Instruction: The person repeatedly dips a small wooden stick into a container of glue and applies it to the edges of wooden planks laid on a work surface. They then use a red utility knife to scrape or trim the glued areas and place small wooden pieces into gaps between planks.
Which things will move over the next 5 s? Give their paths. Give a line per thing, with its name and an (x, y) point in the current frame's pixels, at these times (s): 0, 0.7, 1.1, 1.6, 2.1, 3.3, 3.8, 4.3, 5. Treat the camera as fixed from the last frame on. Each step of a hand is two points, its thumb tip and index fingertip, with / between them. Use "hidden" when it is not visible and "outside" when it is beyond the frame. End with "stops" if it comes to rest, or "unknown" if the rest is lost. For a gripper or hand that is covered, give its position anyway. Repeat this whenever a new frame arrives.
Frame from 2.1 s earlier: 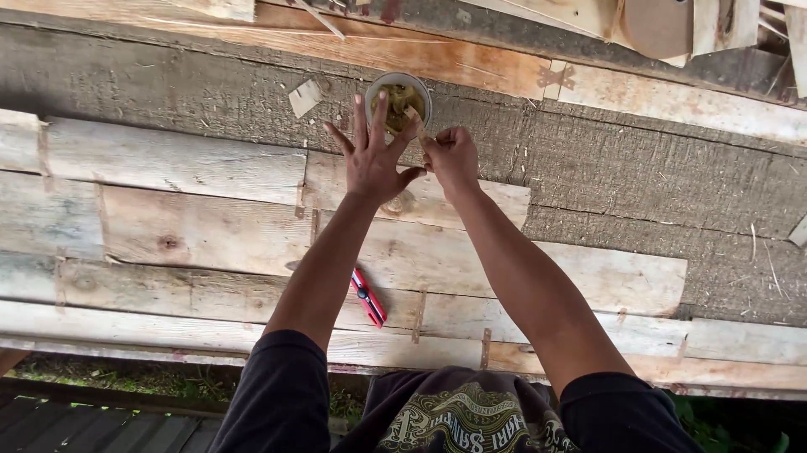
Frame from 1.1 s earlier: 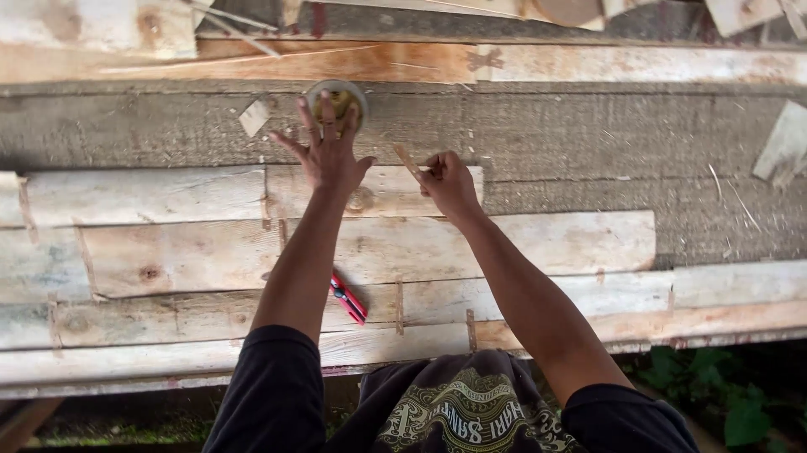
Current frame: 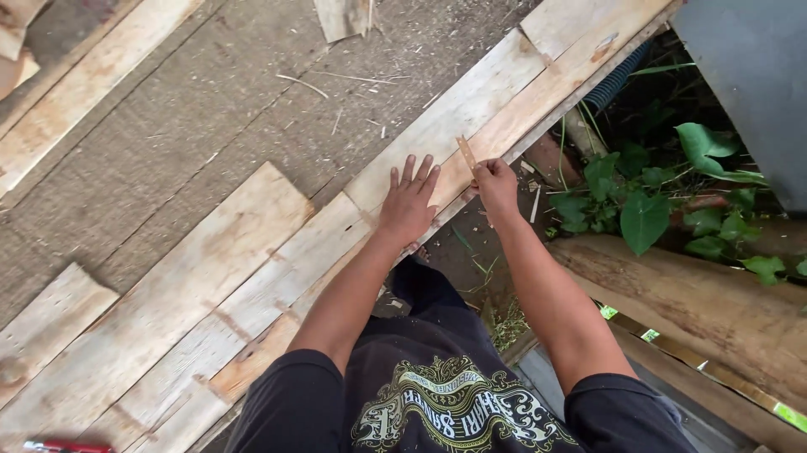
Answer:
brown perforated tape strip: (468, 155) (476, 161) (485, 159) (514, 130) (488, 123) (474, 145) (347, 217) (225, 298) (101, 388)
left hand: (434, 208)/(437, 168) (477, 185)/(475, 143) (483, 194)/(478, 147) (479, 197)/(481, 151) (479, 199)/(476, 157) (433, 188)/(427, 161) (344, 218)/(346, 220) (193, 324)/(193, 319) (113, 428)/outside
right hand: (478, 167)/(476, 170) (485, 161)/(483, 166) (491, 154)/(491, 163) (515, 135)/(517, 138) (469, 146)/(494, 126) (482, 152)/(483, 142) (356, 222)/(350, 198) (236, 302)/(235, 289) (118, 388)/(108, 383)

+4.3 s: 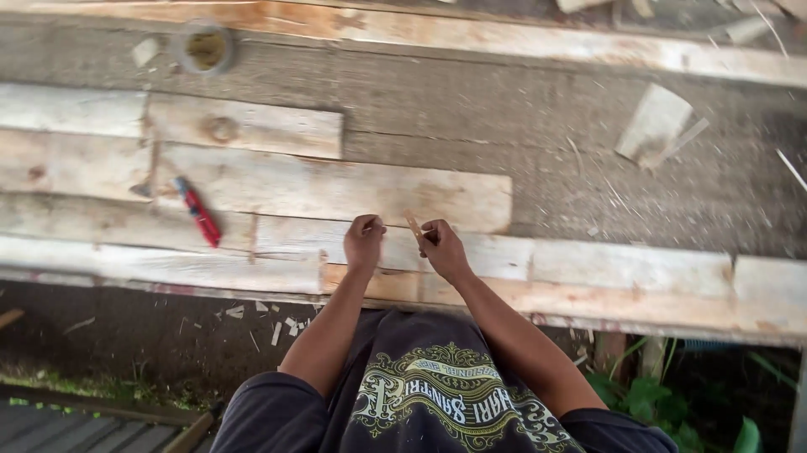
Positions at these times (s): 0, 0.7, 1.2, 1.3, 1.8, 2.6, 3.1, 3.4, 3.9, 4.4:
brown perforated tape strip: (415, 229) (286, 200) (310, 194) (324, 199) (484, 240) (612, 297) (732, 285) (777, 261) outside (803, 236)
red utility knife: (199, 211) (200, 209) (275, 205) (310, 201) (493, 255) (670, 348) (778, 355) outside outside outside
left hand: (379, 223)/(377, 219) (234, 225)/(201, 224) (280, 220)/(279, 219) (313, 219)/(313, 219) (463, 244)/(459, 246) (625, 289)/(610, 273) (732, 276)/(743, 278) (780, 285)/(779, 262) outside (793, 268)/outside
right hand: (421, 238)/(424, 229) (297, 212)/(293, 202) (313, 211)/(312, 203) (320, 210)/(326, 201) (484, 250)/(478, 256) (653, 331)/(658, 329) (756, 339)/(759, 340) (795, 337)/(794, 337) outside outside

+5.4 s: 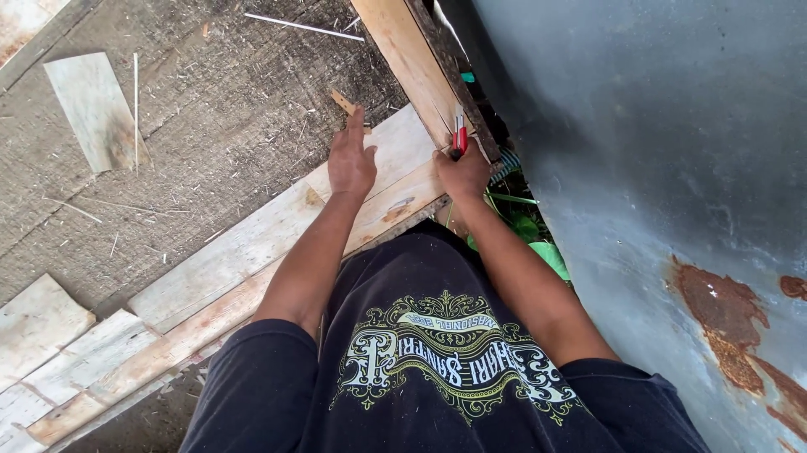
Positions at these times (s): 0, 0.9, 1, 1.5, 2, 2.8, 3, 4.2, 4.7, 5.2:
brown perforated tape strip: (348, 108) (356, 122) (359, 123) (358, 124) (359, 122) (365, 123) (365, 124) (253, 337) (183, 390) (122, 437)
red utility knife: (459, 140) (456, 144) (457, 144) (463, 140) (467, 140) (462, 137) (464, 139) (284, 294) (198, 362) (125, 410)
left hand: (374, 150)/(359, 107) (378, 175)/(369, 123) (380, 174)/(373, 124) (394, 183)/(375, 123) (393, 181)/(375, 121) (394, 181)/(381, 125) (395, 178)/(378, 123) (249, 339)/(233, 318) (161, 405)/(146, 399) (110, 452)/(114, 443)
right hand: (435, 153)/(449, 147) (435, 155)/(448, 145) (436, 155)/(449, 145) (444, 151)/(457, 150) (439, 150)/(455, 146) (437, 151)/(458, 150) (439, 154)/(458, 150) (265, 306)/(271, 297) (191, 382)/(193, 366) (129, 431)/(126, 416)

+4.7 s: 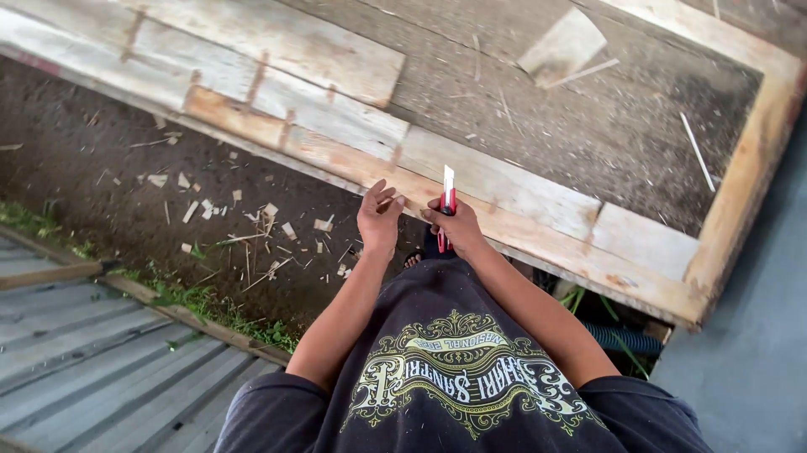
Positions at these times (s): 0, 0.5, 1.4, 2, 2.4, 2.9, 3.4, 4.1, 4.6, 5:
brown perforated tape strip: (411, 209) (307, 180) (153, 95) (30, 55) (29, 25) outside outside outside outside outside
red utility knife: (446, 208) (352, 173) (214, 92) (107, 62) (109, 41) outside outside outside outside outside
left hand: (400, 200)/(382, 183) (290, 178)/(288, 175) (119, 87)/(125, 87) outside outside outside outside outside outside outside
right hand: (423, 211)/(431, 205) (324, 184)/(331, 173) (175, 97)/(185, 90) (56, 62)/(73, 57) (58, 34)/(74, 30) outside outside outside outside outside

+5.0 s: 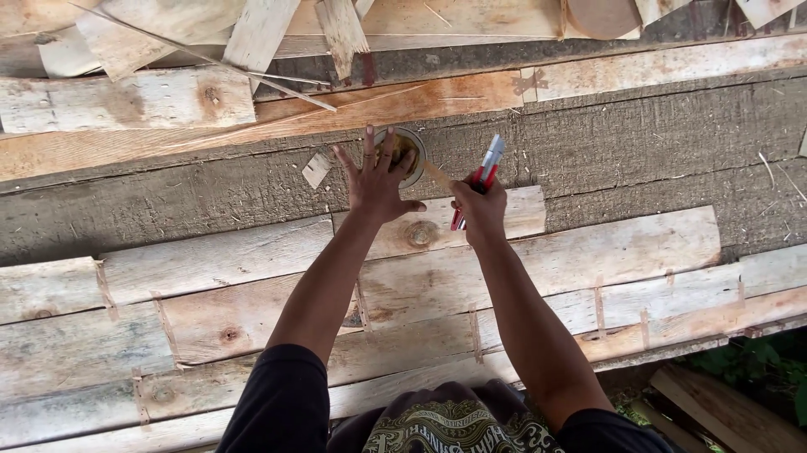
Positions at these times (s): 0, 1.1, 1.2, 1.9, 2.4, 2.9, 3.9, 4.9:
brown perforated tape strip: (436, 174) (400, 159) (400, 159) (371, 153) (393, 260) (426, 290) (723, 340) outside
red utility knife: (480, 180) (437, 149) (436, 150) (448, 182) (440, 280) (443, 295) (443, 295) hidden
clear plastic cup with yellow-brown contents: (395, 156) (395, 156) (395, 156) (407, 180) (399, 281) (401, 280) (401, 280) hidden
left hand: (423, 206)/(415, 154) (391, 155)/(389, 151) (391, 155)/(389, 151) (352, 150)/(349, 141) (368, 255)/(370, 257) (407, 280)/(408, 284) (711, 322)/(709, 314) outside
right hand: (452, 185)/(463, 187) (406, 163)/(433, 164) (406, 161)/(431, 162) (426, 192)/(441, 190) (419, 287)/(433, 287) (467, 296)/(464, 292) (740, 359)/(731, 361) outside

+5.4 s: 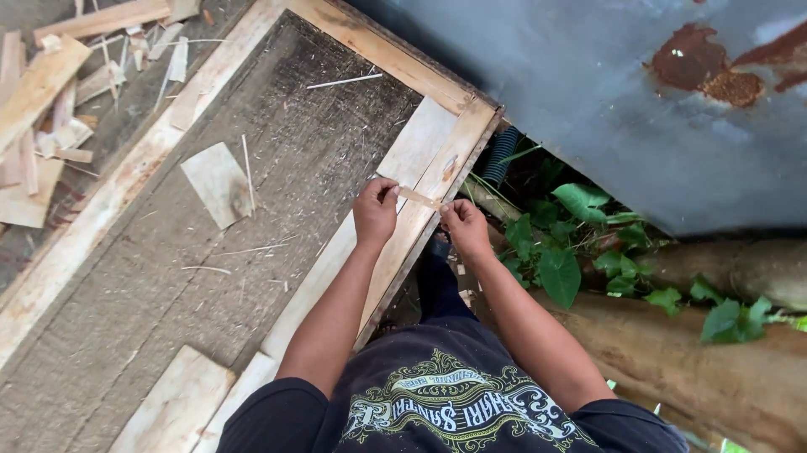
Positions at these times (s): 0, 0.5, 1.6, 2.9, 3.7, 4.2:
brown perforated tape strip: (420, 199) (455, 121) (450, 116) (450, 116) hidden hidden
left hand: (394, 188)/(396, 185) (437, 107)/(437, 105) (435, 105)/(434, 102) (435, 108)/(421, 104) (418, 94)/(415, 95) (419, 86)/(416, 92)
right hand: (447, 206)/(445, 211) (476, 131)/(475, 137) (466, 125)/(472, 130) (467, 126)/(478, 127) (421, 116)/(406, 88) (439, 95)/(427, 76)

